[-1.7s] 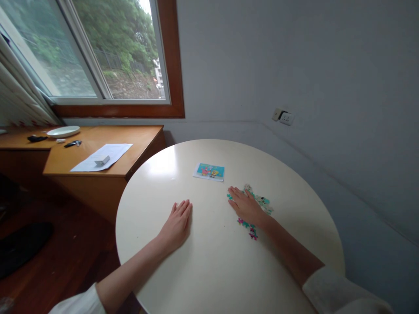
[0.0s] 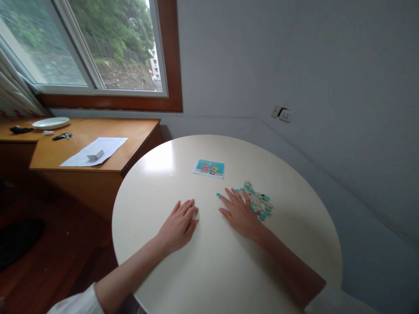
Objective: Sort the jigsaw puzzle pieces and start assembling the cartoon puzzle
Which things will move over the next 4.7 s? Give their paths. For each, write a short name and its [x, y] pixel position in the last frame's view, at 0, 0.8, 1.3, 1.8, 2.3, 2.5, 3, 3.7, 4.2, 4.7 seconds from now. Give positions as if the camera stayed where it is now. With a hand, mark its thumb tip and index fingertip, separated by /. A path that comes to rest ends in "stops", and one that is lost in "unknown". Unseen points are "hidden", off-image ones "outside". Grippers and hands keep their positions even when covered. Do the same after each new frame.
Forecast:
teal puzzle piece: [219, 195] [224, 185] stops
yellow-green puzzle piece: hidden hidden [234, 196] [232, 190] [230, 193] [222, 196] [211, 202] hidden hidden [193, 209]
turquoise puzzle piece: hidden hidden hidden hidden hidden hidden hidden [237, 194] [226, 204] [226, 203]
left hand: [195, 221]/[199, 212] [193, 219]/[196, 216] [193, 219]/[196, 215] [191, 217]/[197, 212] [190, 217]/[195, 209] [187, 212]/[192, 204] [198, 226]/[204, 211] [196, 221]/[200, 213] [195, 221]/[200, 214] [184, 206]/[189, 200]
right hand: [222, 207]/[220, 198] [247, 196]/[241, 193] [234, 195]/[232, 199] [234, 193]/[230, 193] [238, 195]/[230, 195] [232, 204]/[222, 202] [220, 210]/[209, 204] [238, 195]/[235, 196] [228, 200]/[223, 195] [233, 208]/[224, 205]

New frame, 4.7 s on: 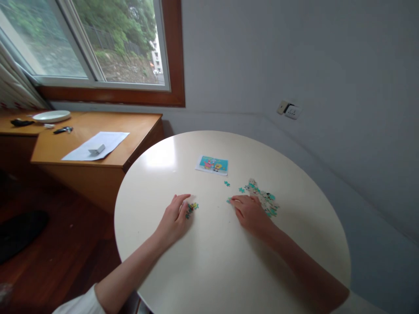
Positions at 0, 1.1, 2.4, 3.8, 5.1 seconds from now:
pale green puzzle piece: hidden hidden hidden [238, 195] [227, 183]
left hand: [187, 203]/[192, 197] [194, 213]/[201, 203] [193, 212]/[199, 203] [185, 206]/[188, 199] [186, 207]/[189, 200]
right hand: [236, 206]/[227, 203] [242, 185]/[236, 181] [242, 189]/[238, 187] [244, 200]/[236, 197] [251, 185]/[251, 189]

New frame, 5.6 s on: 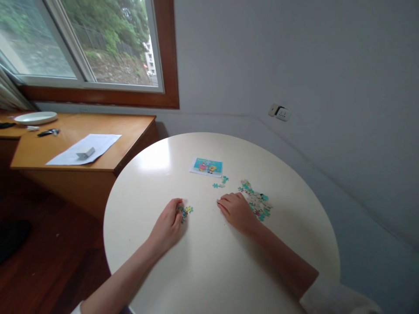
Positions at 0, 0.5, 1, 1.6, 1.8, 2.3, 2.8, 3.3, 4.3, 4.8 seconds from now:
black, white and teal puzzle piece: [219, 203] [195, 212] hidden hidden hidden hidden hidden hidden [190, 221] [190, 221]
teal patterned puzzle piece: hidden hidden hidden hidden hidden hidden [252, 190] [253, 188] [209, 206] [201, 206]
left hand: [179, 212]/[184, 203] [187, 219]/[197, 207] [190, 221]/[197, 214] [190, 222]/[196, 211] [190, 221]/[195, 213] [190, 220]/[195, 214] [190, 220]/[194, 213] [190, 220]/[194, 214] [171, 200]/[176, 195] [188, 234]/[183, 206]
right hand: [219, 204]/[218, 205] [201, 219]/[196, 211] [233, 199]/[233, 193] [230, 197]/[225, 196] [250, 193]/[252, 190] [251, 192]/[251, 192] [253, 192]/[250, 190] [256, 190]/[249, 188] [211, 202]/[209, 205] [205, 221]/[201, 208]

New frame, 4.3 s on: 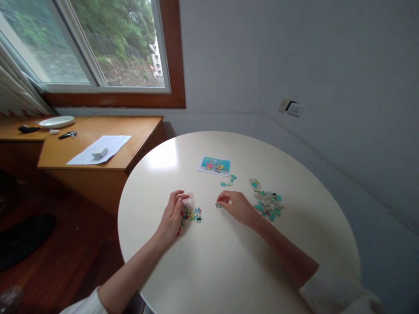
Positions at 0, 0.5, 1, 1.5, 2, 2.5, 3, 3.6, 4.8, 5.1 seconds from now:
teal patterned puzzle piece: [218, 205] [210, 204] [203, 206] [203, 206] [203, 206] [203, 206] hidden hidden hidden hidden
green patterned puzzle piece: hidden hidden hidden [259, 188] [217, 203] [216, 204] [202, 203] [204, 201] stops
blue-green puzzle piece: hidden hidden hidden hidden hidden hidden hidden [251, 182] [228, 196] [214, 204]
left hand: [180, 198]/[185, 193] [198, 231]/[192, 204] [195, 188]/[194, 179] [184, 177]/[186, 178] stops
right hand: [220, 201]/[217, 203] [214, 219]/[210, 206] [266, 190]/[263, 187] [256, 190]/[255, 188] [238, 194]/[237, 188] [221, 210]/[215, 197] [196, 228]/[197, 205] [252, 183]/[249, 179] [232, 202]/[226, 201] [234, 192]/[228, 190]

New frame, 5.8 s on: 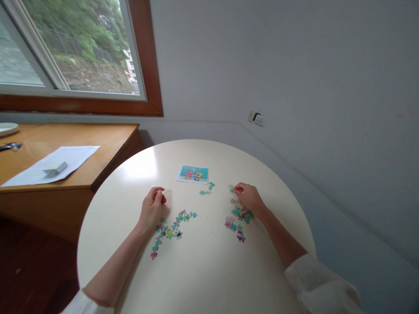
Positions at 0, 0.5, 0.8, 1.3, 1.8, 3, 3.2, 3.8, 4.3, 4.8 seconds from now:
teal puzzle piece: [234, 189] [216, 196] [213, 192] stops
light green puzzle piece: hidden hidden hidden [231, 186] [224, 183] [223, 187] [220, 188] [215, 187] stops
right hand: [234, 190]/[232, 191] [219, 195]/[216, 198] [215, 198]/[210, 197] [232, 187]/[229, 189] [223, 185]/[223, 185] [228, 183]/[223, 183] [227, 191]/[218, 189] [244, 190]/[237, 191] [236, 188]/[232, 190] [237, 190]/[232, 188]

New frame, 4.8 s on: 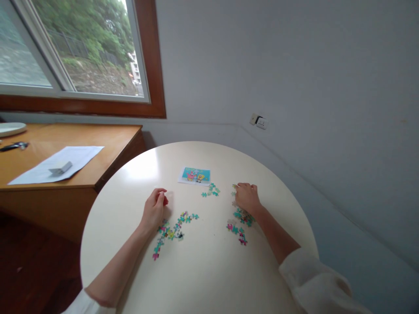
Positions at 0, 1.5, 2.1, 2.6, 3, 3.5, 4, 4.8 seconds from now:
pale teal puzzle piece: [234, 187] [229, 193] [221, 200] [192, 222] stops
teal puzzle piece: hidden hidden hidden hidden [228, 224] [232, 229] [221, 234] [213, 201]
left hand: [164, 192]/[168, 193] [191, 229]/[197, 229] [186, 219]/[190, 224] [183, 212]/[186, 214] [203, 245]/[207, 228] [219, 265]/[218, 239] [197, 267]/[198, 246] [194, 265]/[192, 238]
right hand: [238, 193]/[234, 191] [231, 197]/[226, 195] [223, 201]/[220, 200] [228, 214]/[223, 215] [230, 233]/[224, 228] [236, 234]/[229, 225] [228, 242]/[218, 236] [239, 215]/[230, 214]

